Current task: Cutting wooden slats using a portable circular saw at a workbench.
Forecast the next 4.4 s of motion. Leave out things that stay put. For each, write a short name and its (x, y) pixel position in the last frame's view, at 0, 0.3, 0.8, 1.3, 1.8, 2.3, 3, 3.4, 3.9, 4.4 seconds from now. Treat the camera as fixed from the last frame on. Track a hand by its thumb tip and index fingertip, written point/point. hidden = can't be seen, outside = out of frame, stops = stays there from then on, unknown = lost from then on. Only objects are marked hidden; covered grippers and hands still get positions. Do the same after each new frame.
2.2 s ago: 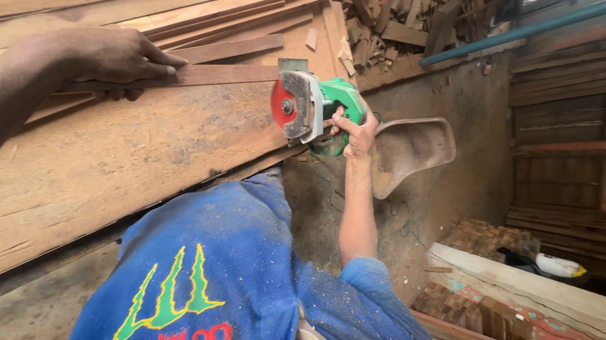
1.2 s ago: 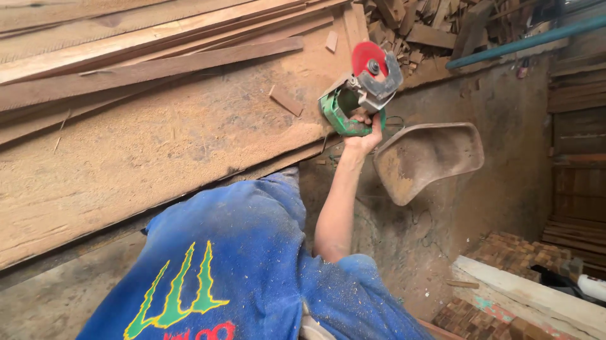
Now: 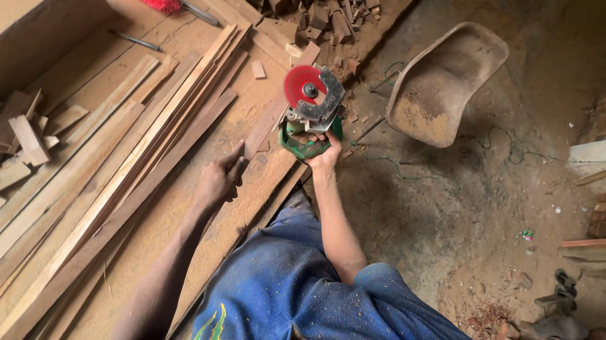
green circular saw with red blade: (312, 110) (308, 111) (306, 114) (307, 116) (308, 118) (307, 117) (306, 116) (304, 116) (303, 114) (290, 101)
reddish-brown wooden slat: (227, 175) (238, 171) (233, 182) (238, 188) (238, 195) (236, 186) (238, 181) (232, 191) (209, 220) (105, 224)
left hand: (244, 159)/(243, 143) (253, 157)/(250, 139) (248, 168)/(245, 147) (246, 186)/(238, 164) (241, 203)/(233, 182) (246, 180)/(240, 162) (251, 174)/(244, 154) (241, 190)/(233, 169) (212, 227)/(208, 204) (128, 211)/(134, 196)
right hand: (328, 127)/(326, 133) (323, 131)/(321, 134) (321, 133)/(320, 136) (321, 135)/(320, 136) (323, 136)/(320, 138) (322, 135)/(321, 134) (320, 134)/(320, 134) (319, 135)/(319, 135) (320, 132)/(319, 133) (319, 106)/(317, 102)

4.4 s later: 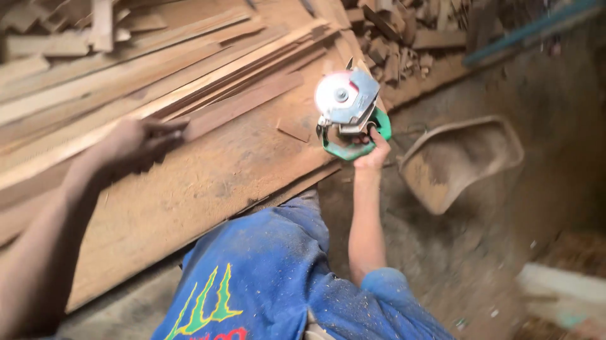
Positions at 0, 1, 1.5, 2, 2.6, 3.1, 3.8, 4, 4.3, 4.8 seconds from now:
green circular saw with red blade: (350, 113) (319, 111) (350, 73) (348, 102) (355, 123) (352, 125) (352, 125) (353, 124) (353, 125) (356, 119)
reddish-brown wooden slat: (151, 142) (167, 137) (124, 131) (77, 125) (283, 141) (291, 138) (279, 150) (280, 152) (276, 155) (247, 165)
left hand: (180, 141)/(186, 129) (205, 127)/(212, 118) (105, 101)/(118, 99) (83, 147)/(87, 140) (292, 140)/(296, 126) (303, 136)/(307, 118) (291, 149)/(293, 129) (289, 152)/(292, 131) (282, 156)/(286, 135) (248, 169)/(252, 154)
right hand: (375, 130)/(374, 126) (340, 113)/(347, 89) (375, 89)/(370, 85) (368, 123)/(362, 118) (362, 145)/(359, 145) (358, 148)/(355, 149) (358, 147)/(356, 148) (359, 146)/(356, 148) (358, 147)/(356, 148) (362, 141)/(361, 142)

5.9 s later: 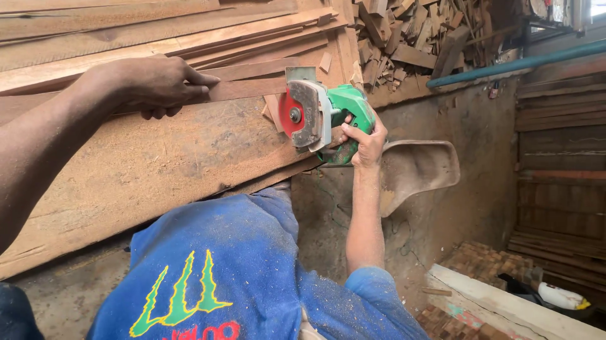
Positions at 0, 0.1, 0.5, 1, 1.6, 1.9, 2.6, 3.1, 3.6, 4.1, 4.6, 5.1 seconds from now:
green circular saw with red blade: (323, 117) (323, 116) (336, 98) (345, 124) (337, 140) (334, 140) (334, 139) (333, 136) (335, 137) (334, 124) (323, 121) (333, 109)
reddish-brown wooden slat: (170, 95) (171, 98) (158, 102) (142, 76) (291, 139) (295, 139) (291, 143) (276, 147) (256, 156) (189, 95) (193, 89) (154, 133)
left hand: (208, 93)/(213, 83) (211, 97)/(213, 86) (191, 105)/(195, 98) (123, 101)/(130, 82) (297, 137)/(303, 123) (309, 137)/(314, 122) (298, 143)/(305, 126) (280, 149)/(287, 129) (258, 160)/(266, 140) (206, 103)/(207, 98) (210, 90)/(216, 82) (207, 135)/(209, 126)
right hand: (345, 126)/(355, 102) (344, 125)/(355, 101) (359, 112)/(364, 103) (350, 151)/(349, 149) (340, 161)/(336, 160) (336, 162)/(333, 162) (335, 160)/(334, 161) (333, 158)/(331, 161) (336, 158)/(334, 159) (358, 145)/(358, 138) (342, 133)/(355, 105) (355, 125)/(363, 113)

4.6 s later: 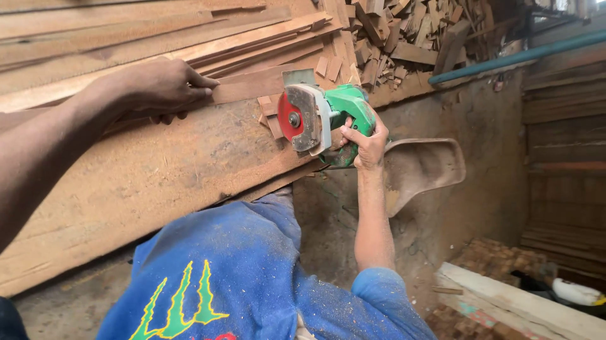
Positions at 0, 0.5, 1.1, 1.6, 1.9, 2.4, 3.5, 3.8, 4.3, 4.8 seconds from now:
green circular saw with red blade: (322, 119) (332, 107) (346, 117) (334, 131) (333, 131) (333, 131) (332, 129) (337, 122) (321, 126) (314, 119)
reddish-brown wooden slat: (194, 94) (157, 138) (198, 150) (307, 127) (312, 124) (308, 126) (277, 137) (247, 128) (185, 91) (180, 96)
left hand: (210, 94)/(216, 86) (209, 137)/(211, 129) (181, 158)/(186, 143) (303, 127)/(300, 121) (312, 122)/(306, 123) (302, 128)/(300, 119) (269, 145)/(267, 127) (224, 137)/(221, 139) (185, 90)/(185, 87) (204, 90)/(207, 87)
right hand: (342, 130)/(353, 101) (355, 121)/(362, 110) (354, 143)/(353, 138) (342, 154)/(338, 151) (339, 153)/(337, 149) (337, 152)/(336, 150) (336, 151)/(334, 151) (344, 144)/(342, 142) (346, 139)/(356, 114) (336, 130)/(347, 104)

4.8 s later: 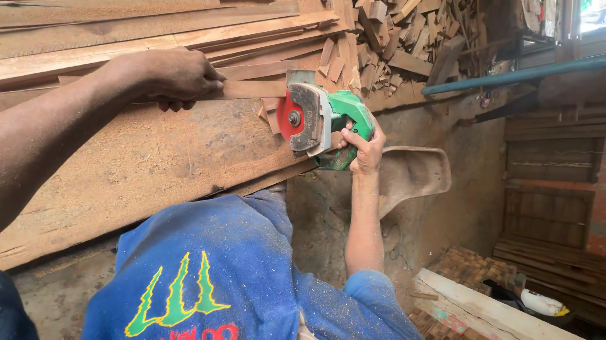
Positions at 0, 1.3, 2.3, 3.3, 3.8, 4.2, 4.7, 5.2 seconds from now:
green circular saw with red blade: (322, 120) (338, 138) (330, 146) (332, 146) (332, 145) (331, 147) (340, 135) (321, 131)
reddish-brown wooden slat: (194, 89) (251, 142) (302, 124) (298, 121) (288, 122) (258, 133) (215, 96) (245, 82)
left hand: (219, 84)/(221, 81) (251, 152)/(258, 146) (320, 126)/(315, 139) (312, 129)/(305, 143) (301, 137)/(299, 135) (274, 147)/(274, 143) (215, 107)/(204, 125) (230, 75)/(225, 83)
right hand: (343, 132)/(355, 107) (343, 164)/(342, 158) (335, 170)/(331, 167) (335, 170)/(333, 169) (336, 168)/(330, 169) (337, 170)/(331, 169) (352, 158)/(349, 152) (343, 144)/(357, 119)

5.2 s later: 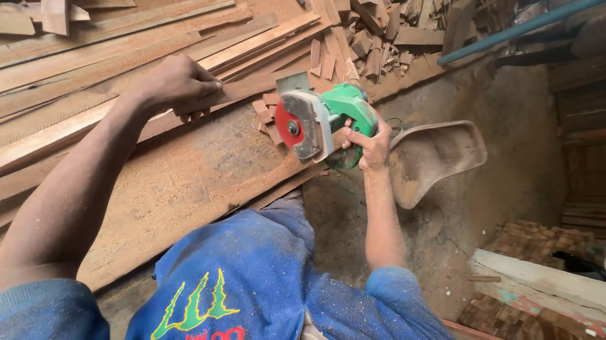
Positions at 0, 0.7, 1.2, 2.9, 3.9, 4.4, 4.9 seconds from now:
green circular saw with red blade: (321, 122) (317, 97) (368, 108) (359, 97) (337, 104) (341, 114) (342, 115)
reddish-brown wooden slat: (241, 90) (209, 142) (165, 147) stops
long dark brown wooden slat: (43, 172) (43, 172) (43, 172) (43, 172) (162, 92) (226, 146) (242, 150)
bunch of short cut slat pieces: (268, 115) (268, 115) (268, 115) hidden outside stops
left hand: (218, 86)/(217, 95) (217, 138)/(214, 143) (232, 151)/(266, 107) unknown
right hand: (346, 130)/(356, 102) (345, 100)/(350, 89) (386, 125)/(380, 123) (378, 113)/(373, 114) (360, 126)/(355, 121) (347, 141)/(344, 136) (346, 138)/(345, 136)

